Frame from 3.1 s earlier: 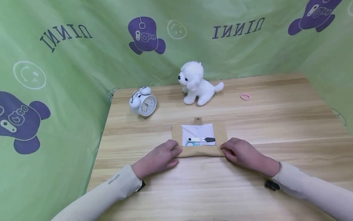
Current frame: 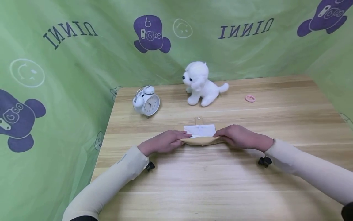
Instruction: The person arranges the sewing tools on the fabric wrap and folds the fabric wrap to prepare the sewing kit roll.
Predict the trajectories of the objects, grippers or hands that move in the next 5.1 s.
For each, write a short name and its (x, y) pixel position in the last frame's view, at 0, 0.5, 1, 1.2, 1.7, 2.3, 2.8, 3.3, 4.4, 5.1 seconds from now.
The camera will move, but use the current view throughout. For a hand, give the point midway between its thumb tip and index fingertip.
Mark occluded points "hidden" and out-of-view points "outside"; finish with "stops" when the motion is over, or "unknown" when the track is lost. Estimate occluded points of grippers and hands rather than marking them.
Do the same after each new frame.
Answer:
left hand: (187, 140) (188, 133) (189, 129) (188, 128) (185, 129) (195, 135) (192, 142) (200, 147) (204, 147) (203, 147)
right hand: (218, 139) (213, 135) (211, 133) (211, 131) (210, 126) (208, 126) (212, 134) (207, 125) (200, 127) (201, 129)

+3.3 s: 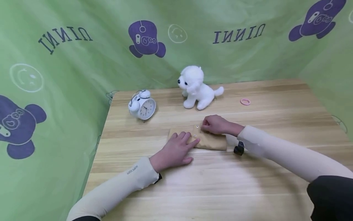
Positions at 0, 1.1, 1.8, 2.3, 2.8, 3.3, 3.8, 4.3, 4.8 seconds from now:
right hand: (203, 128) (196, 130) (197, 132) (198, 135) (197, 136) (198, 137) (197, 137) (196, 133) (195, 134)

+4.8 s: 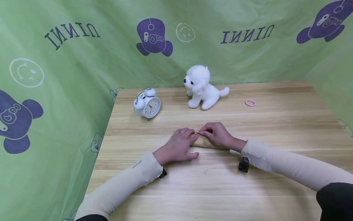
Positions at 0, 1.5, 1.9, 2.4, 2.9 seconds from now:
right hand: (200, 134) (202, 142) (201, 143) (205, 140) (216, 140)

